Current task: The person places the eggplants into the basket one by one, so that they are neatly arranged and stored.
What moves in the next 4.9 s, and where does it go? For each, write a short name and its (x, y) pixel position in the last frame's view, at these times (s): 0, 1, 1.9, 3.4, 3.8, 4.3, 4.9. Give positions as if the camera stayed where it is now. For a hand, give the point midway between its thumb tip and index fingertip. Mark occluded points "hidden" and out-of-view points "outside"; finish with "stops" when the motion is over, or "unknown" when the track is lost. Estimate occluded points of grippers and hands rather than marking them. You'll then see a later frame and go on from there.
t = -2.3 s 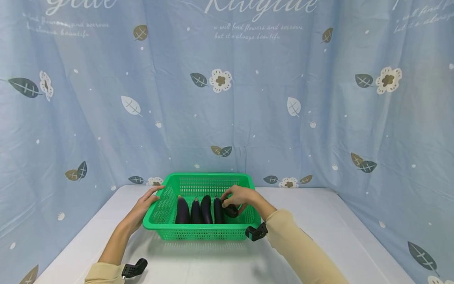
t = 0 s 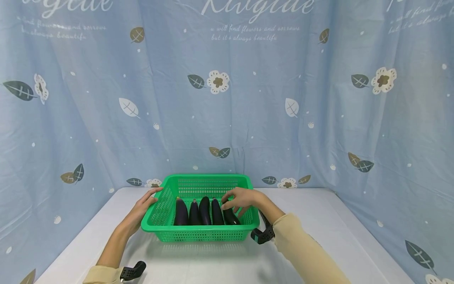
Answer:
right hand: (220, 207) (235, 194) (252, 195) (264, 206) (265, 210) stops

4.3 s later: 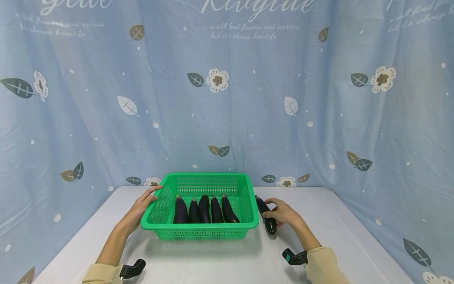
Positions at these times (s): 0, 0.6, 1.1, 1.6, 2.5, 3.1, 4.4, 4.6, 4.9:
dark purple eggplant: (267, 216) (268, 216) (268, 216) (268, 213) (269, 209) (268, 207) (268, 204) (267, 202) (266, 200)
right hand: (264, 211) (265, 211) (264, 210) (264, 209) (265, 205) (265, 202) (264, 197) stops

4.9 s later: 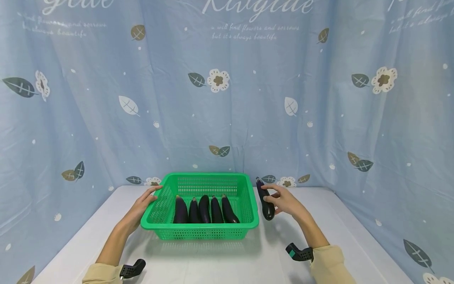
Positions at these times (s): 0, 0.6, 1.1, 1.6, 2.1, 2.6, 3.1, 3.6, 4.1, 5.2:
dark purple eggplant: (266, 200) (262, 195) (256, 191) (251, 189) (245, 189) (239, 191) (235, 195) (232, 198) (233, 203) (233, 205)
right hand: (262, 194) (259, 190) (252, 186) (246, 184) (240, 184) (232, 186) (227, 190) (224, 194) (224, 199) (223, 203)

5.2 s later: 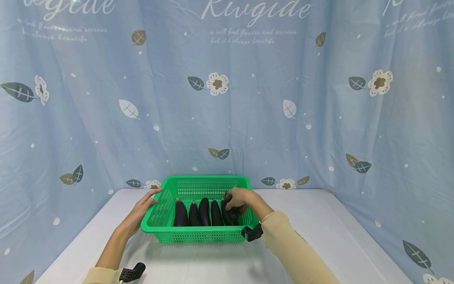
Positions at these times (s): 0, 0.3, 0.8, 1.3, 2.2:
right hand: (223, 206) (224, 206) (224, 205) (225, 206) (244, 194)

